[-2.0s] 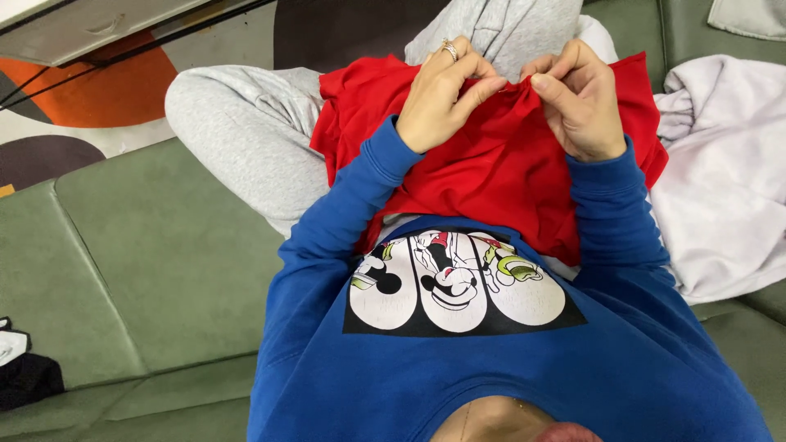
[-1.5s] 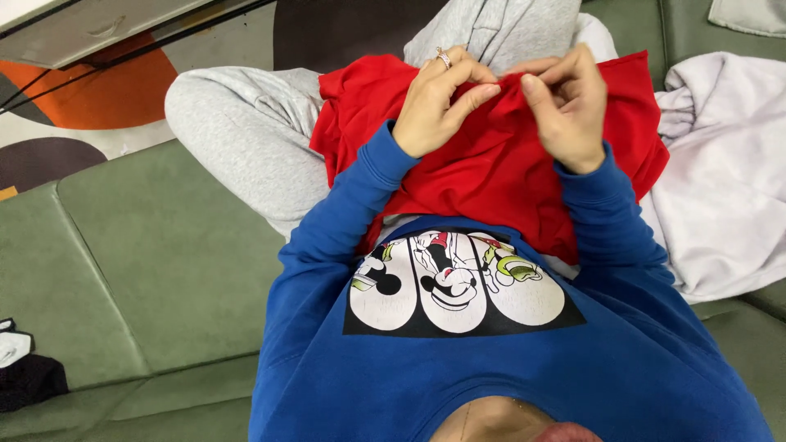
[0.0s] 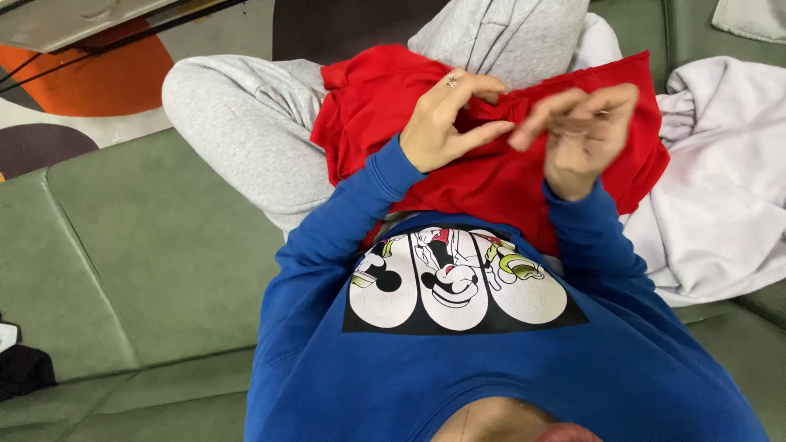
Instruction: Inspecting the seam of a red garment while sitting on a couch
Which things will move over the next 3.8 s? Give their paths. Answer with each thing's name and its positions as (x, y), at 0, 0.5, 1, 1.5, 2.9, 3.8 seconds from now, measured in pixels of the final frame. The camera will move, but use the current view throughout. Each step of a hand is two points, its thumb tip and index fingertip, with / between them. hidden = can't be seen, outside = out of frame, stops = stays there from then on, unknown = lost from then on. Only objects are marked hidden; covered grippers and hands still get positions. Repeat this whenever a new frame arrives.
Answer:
red garment: (489, 160) (492, 156) (476, 144) (472, 142) (469, 162) (455, 148)
sewing needle: hidden hidden (511, 87) (509, 83) hidden (441, 122)
left hand: (507, 123)/(500, 89) (491, 117)/(493, 99) (367, 57)/(382, 54) (322, 48)/(335, 36) (459, 112)/(459, 119) (399, 114)/(409, 89)
right hand: (580, 130)/(588, 112) (574, 95)/(576, 102) (521, 71)/(524, 78) (517, 70)/(521, 74) (449, 94)/(458, 94) (447, 104)/(459, 107)

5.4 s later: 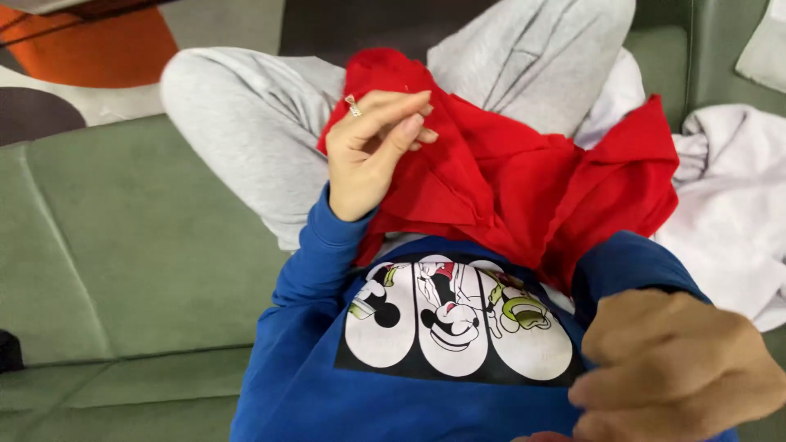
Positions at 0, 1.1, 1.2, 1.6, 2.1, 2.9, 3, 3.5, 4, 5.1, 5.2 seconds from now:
left hand: (418, 122)/(424, 99) (477, 156)/(474, 140) (477, 156)/(474, 140) (476, 158)/(475, 141) (476, 160)/(475, 143) (477, 159)/(475, 144) (476, 159)/(475, 144) (475, 160)/(474, 146) (475, 159)/(475, 147) (500, 124)/(504, 122) (512, 130)/(518, 110)
right hand: (592, 429)/(588, 415) (478, 132)/(495, 131) (476, 132)/(493, 131) (470, 135)/(484, 142) (469, 135)/(478, 148) (470, 136)/(479, 149) (469, 137)/(479, 150) (469, 140)/(480, 152) (470, 143)/(480, 151) (528, 118)/(522, 123) (551, 117)/(544, 116)

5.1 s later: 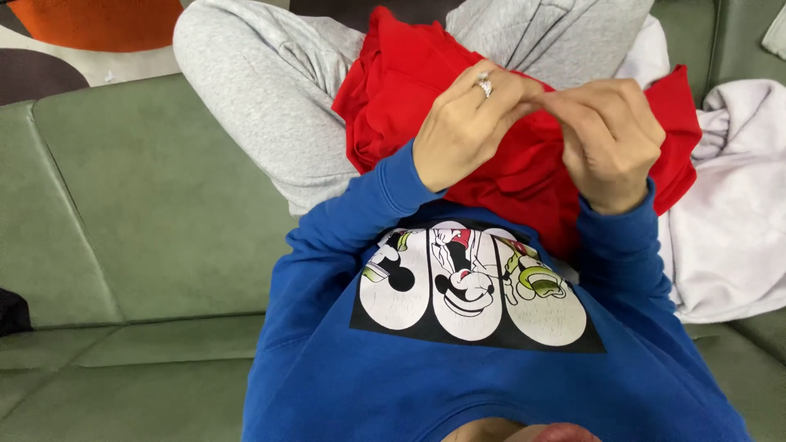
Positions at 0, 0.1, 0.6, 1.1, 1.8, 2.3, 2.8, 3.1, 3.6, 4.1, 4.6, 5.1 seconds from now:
red garment: (516, 153) (516, 153) (523, 162) (528, 142) (518, 126) stops
sewing needle: hidden hidden hidden hidden (585, 29) (544, 30) (549, 25) (561, 22) (581, 19) (553, 16) (553, 13) hidden
left hand: (529, 94)/(535, 90) (540, 102)/(549, 79) (543, 123)/(543, 121) (533, 56)/(535, 51) (507, 10)/(530, 1) (520, 8)/(519, 1) (503, 7)/(517, 1) (504, 6)/(515, 5) (533, 5)/(520, 1) (534, 8)/(513, 7) (537, 10)/(522, 2) (537, 16)/outside
right hand: (560, 88)/(553, 93) (583, 88)/(575, 88) (595, 141)/(591, 143) (613, 96)/(619, 101) (599, 9)/(602, 18) (556, 31)/(576, 20) (558, 30)/(595, 20) (569, 35)/(598, 29) (583, 18)/(589, 11) (580, 12)/(573, 11) (572, 9)/(566, 10) (570, 10)/(563, 15)

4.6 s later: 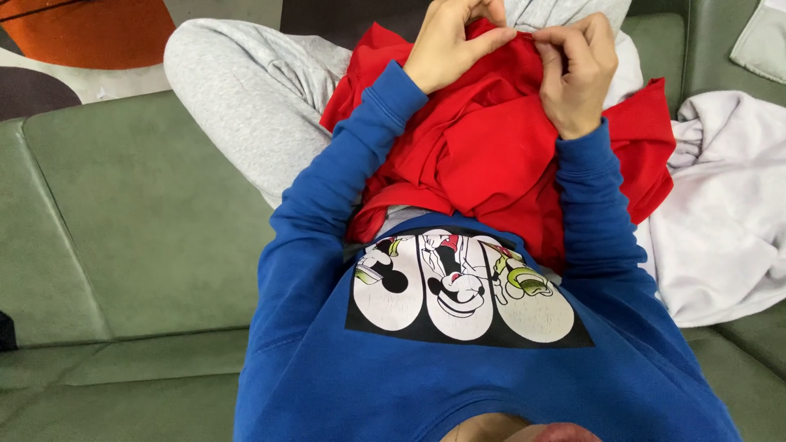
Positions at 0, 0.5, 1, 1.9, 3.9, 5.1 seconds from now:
red garment: (494, 141) (495, 145) (497, 150) (498, 157) (461, 136) (510, 175)
left hand: (514, 32)/(499, 25) (514, 38)/(501, 23) (512, 57)/(513, 25) (532, 106)/(538, 46) (479, 106)/(484, 106) (483, 117)/(472, 83)
right hand: (545, 31)/(540, 32) (544, 33)/(538, 37) (547, 45)/(545, 51) (556, 84)/(553, 73) outside (633, 98)/(627, 135)

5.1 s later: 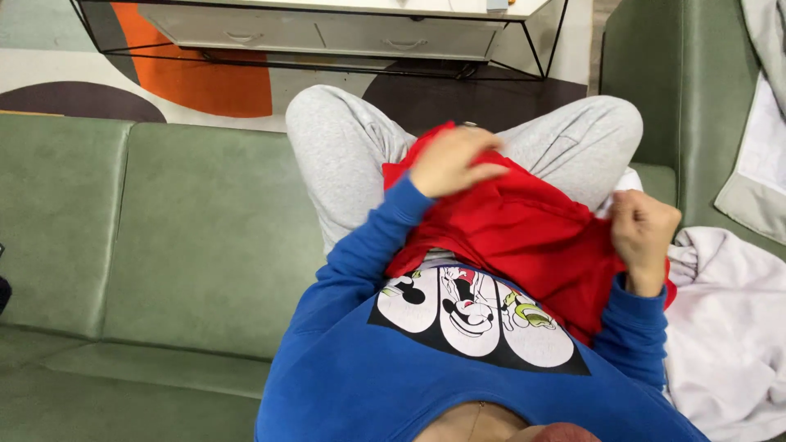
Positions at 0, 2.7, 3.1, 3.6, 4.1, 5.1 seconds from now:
red garment: (522, 233) (534, 229) (516, 226) (567, 236) (578, 228) (557, 227)
left hand: (509, 177)/(504, 155) (475, 149)/(475, 109) (444, 138)/(471, 115) (470, 226)/(465, 215) (566, 160)/(571, 162) (516, 195)/(536, 190)
right hand: (621, 195)/(618, 223) (721, 202)/(717, 215) (543, 264)/(572, 218) (634, 191)/(712, 226) (747, 246)/(732, 255) (674, 213)/(671, 213)

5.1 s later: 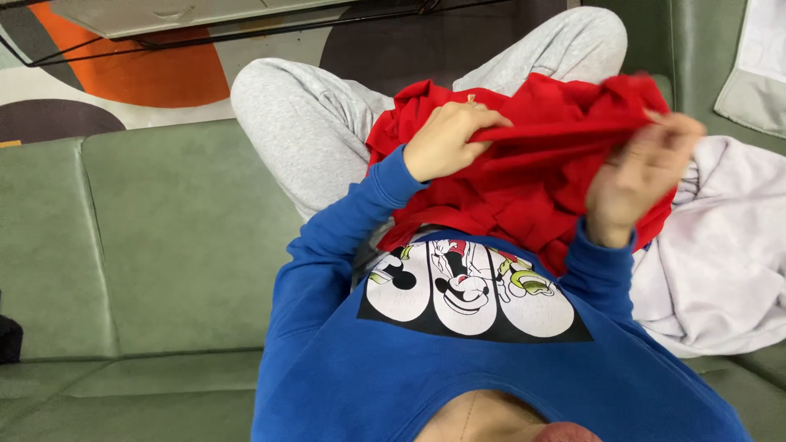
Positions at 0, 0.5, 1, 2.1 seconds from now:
red garment: (534, 166) (606, 187) (458, 210) (478, 178)
left hand: (486, 137)/(507, 127) (405, 82)/(424, 52) (233, 293)/(218, 279) (576, 107)/(599, 75)

